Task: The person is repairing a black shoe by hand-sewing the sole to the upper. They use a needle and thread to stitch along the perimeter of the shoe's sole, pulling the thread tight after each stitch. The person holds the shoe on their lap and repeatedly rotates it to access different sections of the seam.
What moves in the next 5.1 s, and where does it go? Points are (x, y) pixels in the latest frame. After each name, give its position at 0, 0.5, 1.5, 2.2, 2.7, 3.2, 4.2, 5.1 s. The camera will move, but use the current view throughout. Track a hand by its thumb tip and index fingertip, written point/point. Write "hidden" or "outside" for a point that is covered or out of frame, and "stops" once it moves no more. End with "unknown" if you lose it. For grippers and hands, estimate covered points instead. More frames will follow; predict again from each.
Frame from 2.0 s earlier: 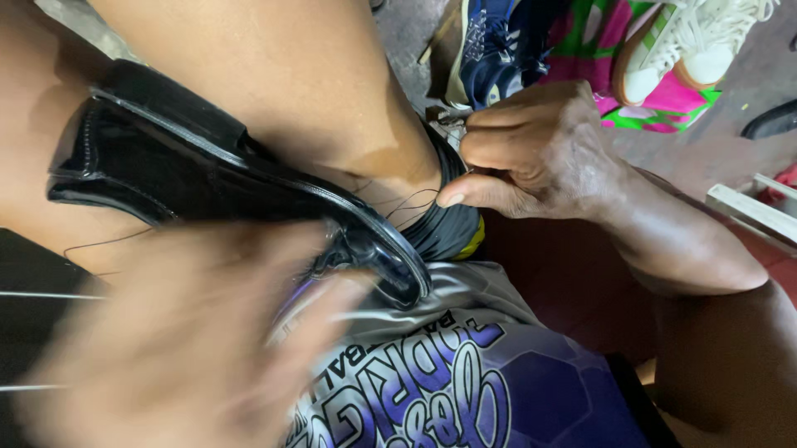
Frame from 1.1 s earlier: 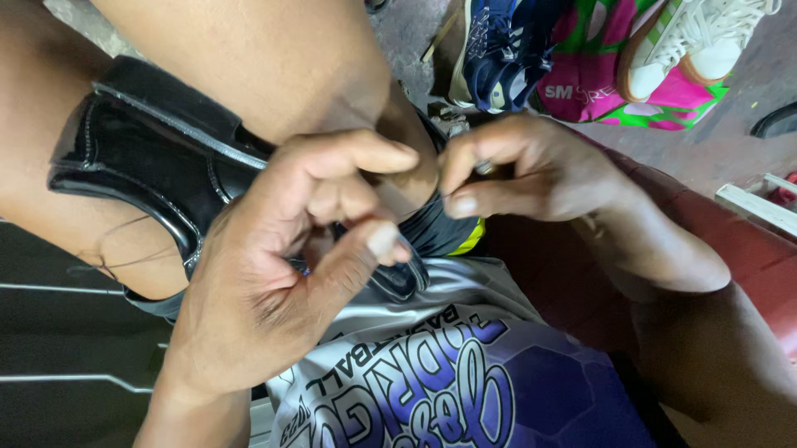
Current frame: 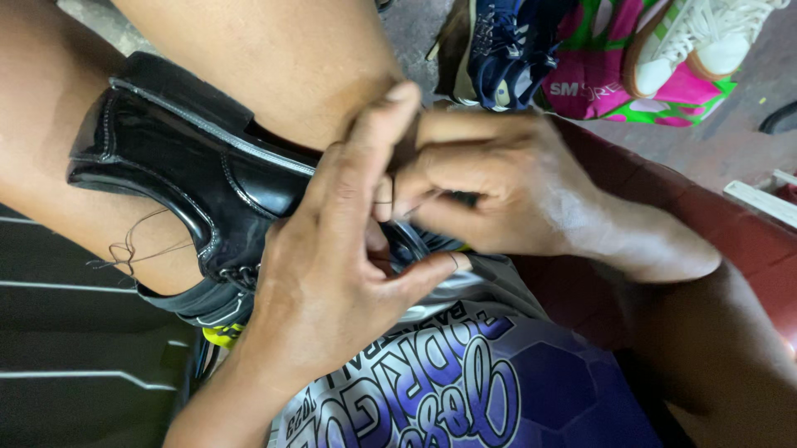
black leather shoe: (243, 180) (243, 186) (251, 192) (268, 192) (253, 198) (256, 208) (263, 209) (223, 192)
wooden-handled sewing awl: hidden hidden (430, 206) (434, 197) (448, 193) (453, 185) (397, 148) hidden
black sewing thread: (391, 199) (459, 267) (162, 234) (312, 209) (411, 192) (429, 199) hidden (414, 144)
left hand: (463, 272)/(396, 90) (462, 274)/(391, 87) (153, 297)/(135, 313) (223, 235)/(208, 225) (192, 228)/(193, 253) (245, 253)/(248, 225) (186, 256)/(191, 241) (302, 299)/(277, 260)
right hand: (414, 194)/(420, 190) (587, 65)/outside (390, 269)/(375, 179) (395, 257)/(377, 171) (421, 262)/(387, 161) (466, 153)/(450, 174) (370, 170)/(386, 194) (425, 205)/(402, 201)

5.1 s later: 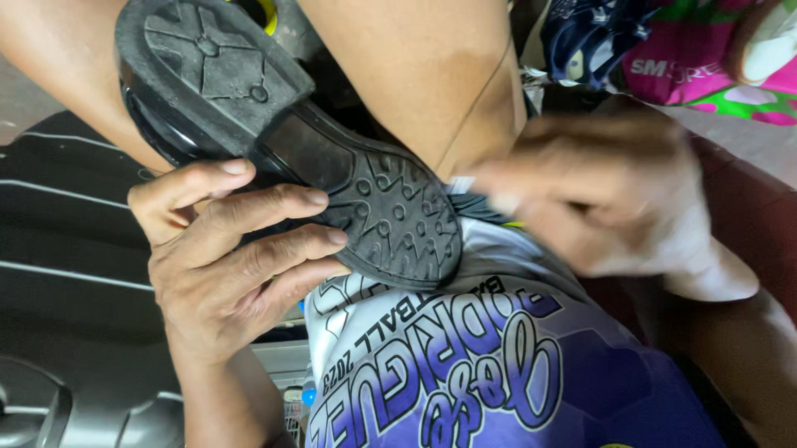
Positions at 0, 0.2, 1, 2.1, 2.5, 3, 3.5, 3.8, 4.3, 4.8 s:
black leather shoe: (286, 149) (284, 152) (292, 154) (260, 190) (255, 188) (263, 166) (276, 163) (267, 163) (273, 154) (283, 156)
wooden-handled sewing awl: hidden hidden (409, 253) (426, 230) (426, 220) (410, 222) (422, 221) (422, 218) hidden hidden
left hand: (355, 271)/(336, 228) (357, 282)/(332, 233) (374, 276)/(350, 220) (309, 279)/(260, 213) (340, 297)/(327, 202) (378, 247)/(347, 208) (387, 234)/(355, 210) (365, 242)/(349, 209) (376, 222)/(355, 202) (386, 225)/(356, 202)
right hand: (497, 186)/(474, 179) (453, 247)/(422, 240) (450, 258)/(408, 247) (474, 241)/(418, 233) (468, 218)/(406, 218) (462, 226)/(401, 213) (450, 231)/(401, 199) (452, 247)/(408, 206) (453, 223)/(416, 200) (458, 237)/(417, 206)

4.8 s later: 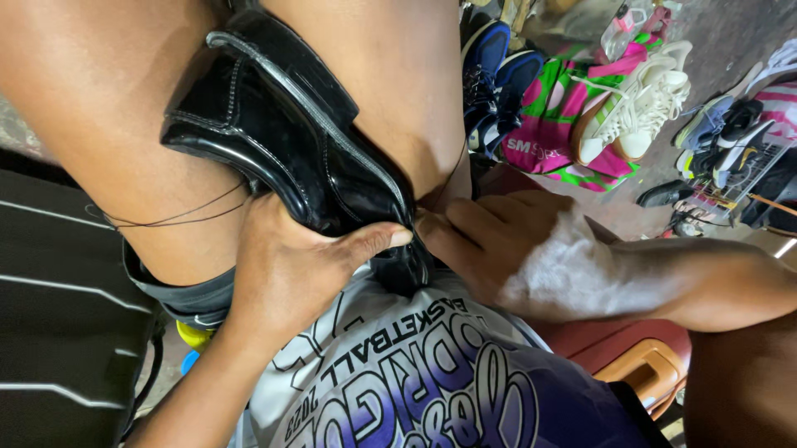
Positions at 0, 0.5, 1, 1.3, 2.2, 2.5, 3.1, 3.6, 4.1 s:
black leather shoe: (305, 156) (313, 153) (332, 155) (351, 163) (355, 165) (336, 164) (299, 165) (297, 171) (296, 174)
wooden-handled sewing awl: hidden hidden hidden (469, 189) (475, 192) (468, 196) (448, 200) (436, 205) (443, 203)
black sewing thread: (184, 217) (184, 217) (149, 220) (132, 221) (214, 229) (251, 200) (148, 206) (154, 195) (160, 202)
left hand: (408, 232)/(375, 209) (383, 248)/(375, 207) (289, 213)/(264, 175) (243, 253)/(215, 207) (166, 268)/(157, 263) (217, 193)/(237, 195) (317, 205)/(319, 148) (337, 230)/(332, 184) (346, 236)/(341, 196)
right hand: (463, 249)/(428, 218) (478, 235)/(443, 217) (471, 197)/(452, 195) (474, 188)/(459, 179) (489, 193)/(472, 179) (485, 194)/(471, 187) (469, 201)/(456, 193) (488, 211)/(447, 194) (486, 231)/(461, 201)

